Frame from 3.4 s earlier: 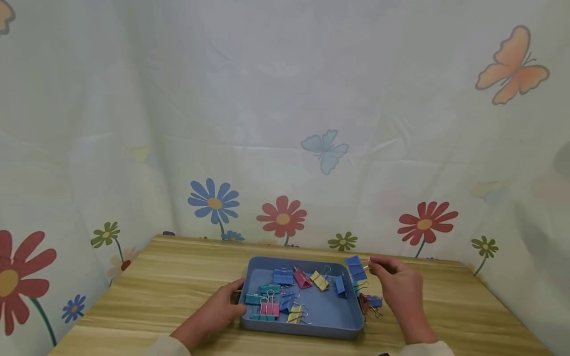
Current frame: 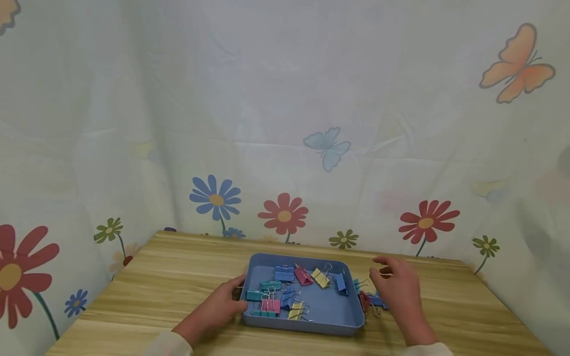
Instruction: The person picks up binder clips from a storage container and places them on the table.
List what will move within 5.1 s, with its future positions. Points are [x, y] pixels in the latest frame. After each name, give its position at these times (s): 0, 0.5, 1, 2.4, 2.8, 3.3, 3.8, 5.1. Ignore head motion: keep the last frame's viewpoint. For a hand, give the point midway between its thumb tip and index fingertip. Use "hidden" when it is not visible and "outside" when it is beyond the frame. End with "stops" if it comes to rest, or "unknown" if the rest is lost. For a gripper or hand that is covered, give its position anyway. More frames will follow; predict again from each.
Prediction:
yellow binder clip: [296, 311] [296, 311] [296, 311] [298, 311] [301, 309] [308, 303] [321, 286] [373, 269]
right hand: [374, 261] [348, 269] [326, 282] [305, 306] [309, 303] [317, 293] [331, 279] [381, 262]

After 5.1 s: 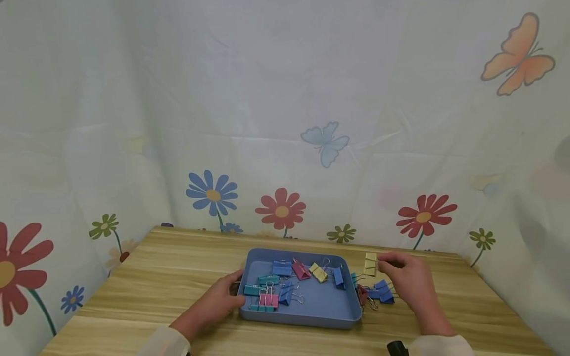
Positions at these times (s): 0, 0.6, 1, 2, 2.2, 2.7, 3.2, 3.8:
yellow binder clip: [371, 264] [383, 272] [391, 289] [378, 309] stops
right hand: [378, 257] [391, 265] [399, 277] [387, 295] [387, 295] [386, 295] [387, 287] [383, 273]

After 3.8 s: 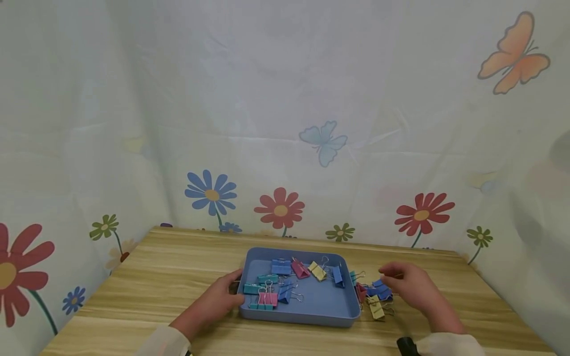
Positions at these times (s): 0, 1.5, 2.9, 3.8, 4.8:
blue binder clip: [338, 276] [338, 276] [337, 281] [347, 277] [370, 285]
right hand: [381, 271] [341, 261] [343, 269] [358, 267] [382, 275]

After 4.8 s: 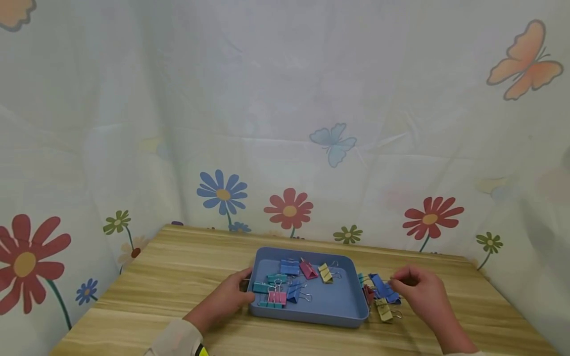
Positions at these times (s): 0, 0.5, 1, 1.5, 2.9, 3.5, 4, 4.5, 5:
blue binder clip: [379, 286] [384, 301] [384, 323] [376, 322] stops
right hand: [390, 277] [394, 294] [388, 311] [380, 317] [374, 310] [349, 292] [333, 285] [323, 280] [312, 278]

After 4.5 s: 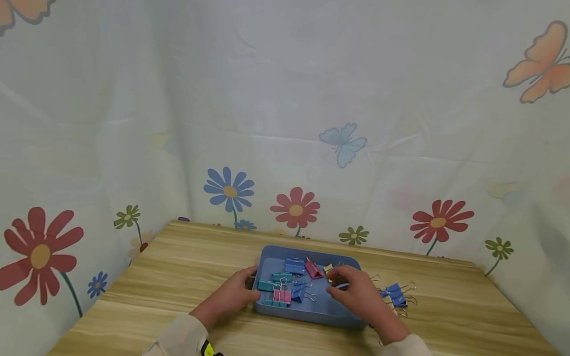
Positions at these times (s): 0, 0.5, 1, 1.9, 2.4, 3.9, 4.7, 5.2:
blue binder clip: [298, 292] [298, 292] [299, 290] [302, 294] [308, 288] [386, 299] [407, 320] [405, 324]
right hand: [329, 281] [317, 278] [308, 280] [311, 283] [318, 279] [398, 295] [417, 313] [414, 314]

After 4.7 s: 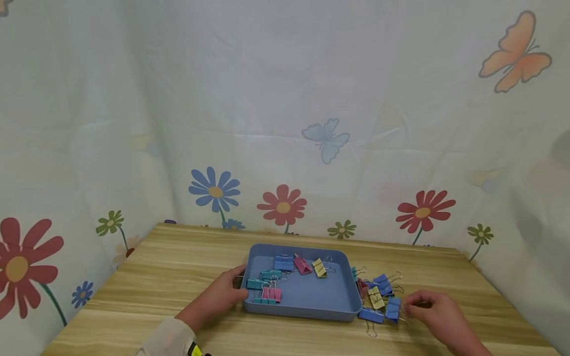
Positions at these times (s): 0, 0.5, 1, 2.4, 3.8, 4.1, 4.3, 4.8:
right hand: [403, 302] [400, 304] [400, 301] [356, 257] [329, 257] [328, 257] [329, 257] [330, 250]

